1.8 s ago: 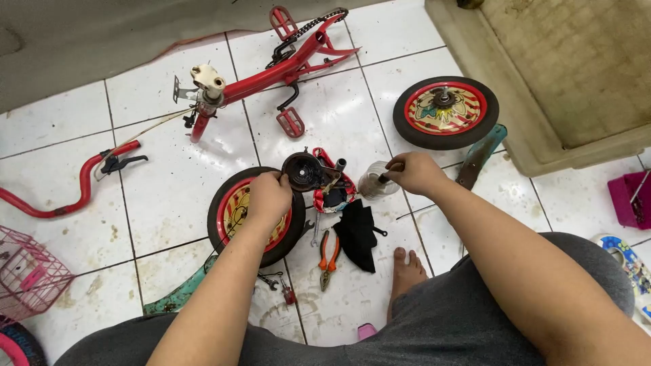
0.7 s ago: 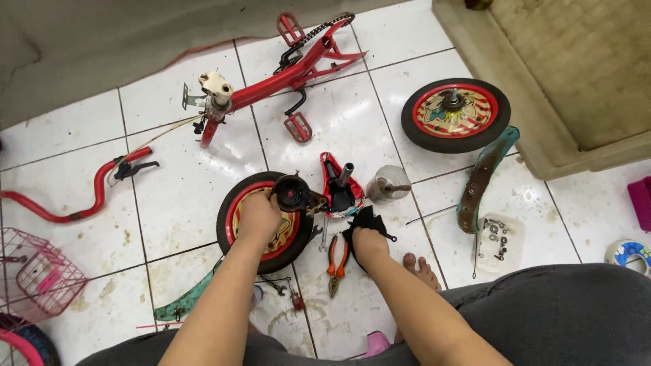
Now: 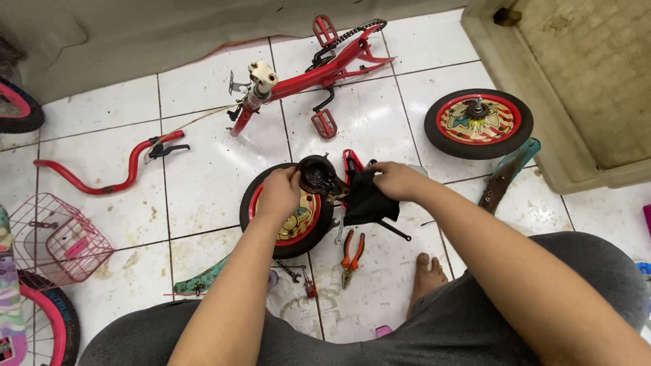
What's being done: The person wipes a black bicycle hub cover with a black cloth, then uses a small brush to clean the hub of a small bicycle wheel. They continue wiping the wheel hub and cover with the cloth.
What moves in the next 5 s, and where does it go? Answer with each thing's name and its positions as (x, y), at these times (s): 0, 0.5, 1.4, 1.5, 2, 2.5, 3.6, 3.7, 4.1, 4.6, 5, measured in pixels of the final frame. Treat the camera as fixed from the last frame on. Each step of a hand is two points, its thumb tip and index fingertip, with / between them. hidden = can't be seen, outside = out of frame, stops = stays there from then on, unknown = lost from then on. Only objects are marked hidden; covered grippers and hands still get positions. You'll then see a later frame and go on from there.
black round hub cover: (317, 175) (329, 169) (334, 171) (335, 171) (313, 186) (310, 176) (316, 183) (307, 177) (301, 178) (293, 179) (307, 185)
black cloth: (367, 198) (351, 193) (329, 192) (327, 190) (310, 151) (343, 148) (341, 138) (342, 144) (283, 172) (304, 161) (307, 162)
left hand: (297, 173)/(296, 172) (307, 167)/(309, 162) (315, 166)/(308, 165) (318, 167)/(309, 164) (289, 153)/(322, 148) (282, 152)/(309, 143) (296, 158)/(324, 151) (282, 154)/(313, 143) (244, 158)/(279, 153) (268, 156)/(308, 153) (278, 158)/(321, 160)
right hand: (378, 180)/(370, 173) (350, 149)/(334, 160) (346, 154)/(333, 155) (351, 152)/(340, 156) (310, 176)/(307, 151) (372, 127)/(350, 135) (371, 124)/(375, 123) (347, 123)/(355, 112) (290, 221)/(276, 190) (300, 192)/(297, 157) (312, 171)/(309, 148)

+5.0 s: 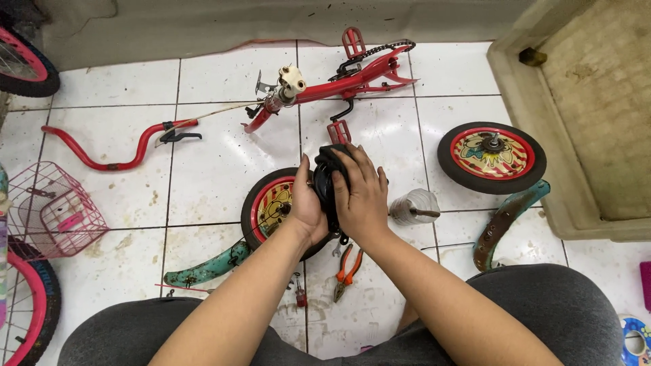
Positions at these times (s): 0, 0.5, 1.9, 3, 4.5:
black round hub cover: (324, 185) hidden (338, 193) (296, 162) (279, 160)
black cloth: (334, 163) (310, 172) (353, 172) (319, 162) (342, 183)
left hand: (300, 155)/(341, 162) (291, 154)/(332, 159) (317, 159)/(350, 173) (260, 136)/(305, 143) (237, 145)/(280, 127)
right hand: (335, 173)/(334, 149) (309, 199)/(292, 173) (358, 150)/(354, 154) (316, 200)/(300, 168) (363, 160)/(355, 155)

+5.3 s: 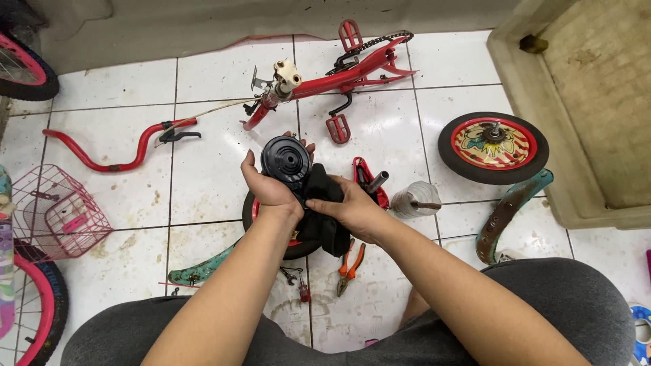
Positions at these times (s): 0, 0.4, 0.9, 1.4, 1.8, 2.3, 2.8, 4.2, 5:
black round hub cover: (286, 162) (294, 161) (301, 162) (322, 164) (330, 171) (282, 149) (278, 147) (307, 151) (306, 159)
black cloth: (324, 208) (326, 210) (330, 213) (339, 201) (346, 190) (336, 193) (325, 205) (343, 178) (366, 148)
left hand: (247, 149)/(285, 132) (256, 152)/(294, 135) (264, 152)/(303, 139) (295, 145)/(329, 145) (307, 151)/(333, 155) (229, 138)/(283, 116) (227, 139)/(275, 114) (335, 153)/(294, 131) (274, 141)/(302, 142)
right hand: (303, 205)/(311, 183) (302, 196)/(314, 186) (300, 190)/(315, 193) (311, 171)/(342, 160) (341, 152)/(350, 163) (336, 149)/(322, 161) (310, 186)/(315, 184) (350, 136)/(347, 145) (371, 127)/(373, 128)

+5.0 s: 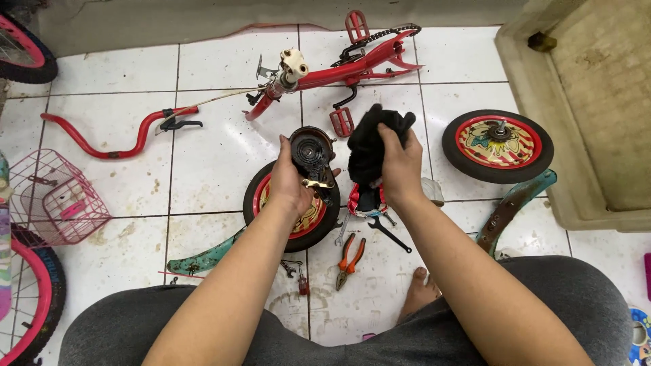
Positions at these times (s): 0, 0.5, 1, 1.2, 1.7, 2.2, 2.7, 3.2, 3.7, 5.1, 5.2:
black round hub cover: (310, 154) hidden hidden hidden hidden (316, 178) (321, 163) (326, 147) (322, 155) (325, 167) (326, 155)
black cloth: (372, 143) (338, 150) (331, 160) (335, 154) (332, 168) (329, 168) (340, 160) (332, 171) (327, 163) (345, 156) (357, 139)
left hand: (279, 134)/(307, 136) (314, 145)/(329, 145) (310, 145)/(328, 146) (310, 145)/(325, 144) (316, 143)/(328, 144) (307, 139)/(322, 140) (323, 145)/(331, 147) (311, 137)/(324, 142) (306, 135)/(317, 138) (312, 137)/(321, 137) (305, 134)/(318, 133)
right hand: (378, 122)/(380, 123) (326, 189)/(335, 153) (331, 191)/(331, 177) (329, 198)/(328, 155) (327, 195)/(327, 172) (334, 196)/(322, 165) (332, 195)/(339, 183) (337, 177)/(327, 151) (338, 189)/(327, 172) (345, 166)/(345, 146) (350, 151)/(353, 132)

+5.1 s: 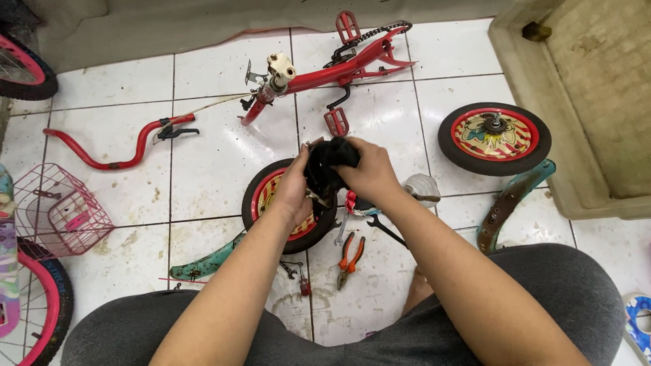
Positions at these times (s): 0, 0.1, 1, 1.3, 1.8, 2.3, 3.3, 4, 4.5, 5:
black round hub cover: (318, 170) (318, 157) (277, 117) (279, 126) (262, 128) (269, 121) (266, 120) (260, 121) (273, 121) (277, 119)
black cloth: (337, 158) (347, 140) (312, 147) (331, 150) (348, 141) (328, 163) (333, 168) (334, 157) (339, 157) (355, 132)
left hand: (304, 141)/(314, 140) (296, 138)/(310, 136) (255, 94)/(256, 88) (274, 109)/(259, 99) (264, 127)/(241, 101) (269, 139)/(250, 85) (267, 141)/(251, 84) (265, 136)/(238, 86) (279, 137)/(257, 89) (280, 134)/(257, 85)
right hand: (338, 168)/(337, 148) (341, 153)/(344, 134) (322, 166)/(301, 139) (318, 160)/(317, 133) (360, 113)/(359, 119) (322, 148)/(329, 141) (330, 159)/(334, 151) (332, 134)/(336, 135) (338, 142)/(340, 137) (341, 123)/(350, 107)

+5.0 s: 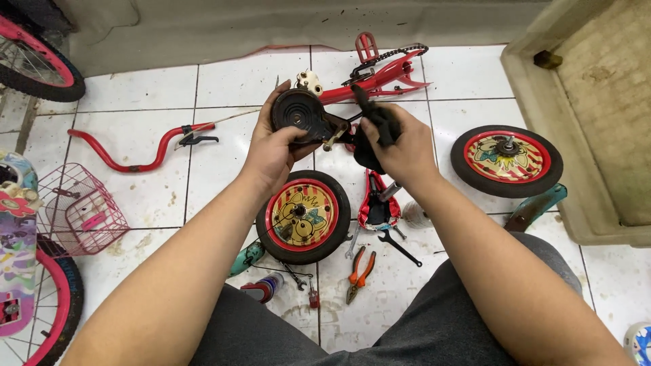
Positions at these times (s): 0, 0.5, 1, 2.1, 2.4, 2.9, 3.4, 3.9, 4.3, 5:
black round hub cover: (299, 117) (307, 125) (310, 127) (322, 135) (320, 124) (329, 146) (323, 150) (327, 146) (307, 179) (318, 177)
black cloth: (373, 132) (349, 154) (379, 138) (364, 163) (357, 157) (373, 141) (362, 155) (374, 134) (322, 149) (341, 164)
left hand: (302, 131)/(283, 83) (309, 144)/(296, 98) (310, 143)/(302, 94) (319, 144)/(317, 119) (293, 106)/(305, 114) (310, 118)/(315, 125) (305, 114)/(299, 120) (347, 173)/(336, 162) (294, 115)/(344, 154) (289, 130)/(335, 169)
right hand: (361, 122)/(370, 108) (340, 167)/(331, 151) (396, 107)/(390, 110) (342, 161)/(352, 150) (347, 128)/(350, 139) (366, 117)/(371, 111) (326, 152)/(343, 128) (373, 105)/(379, 108) (310, 175)/(301, 140) (321, 198)/(315, 144)

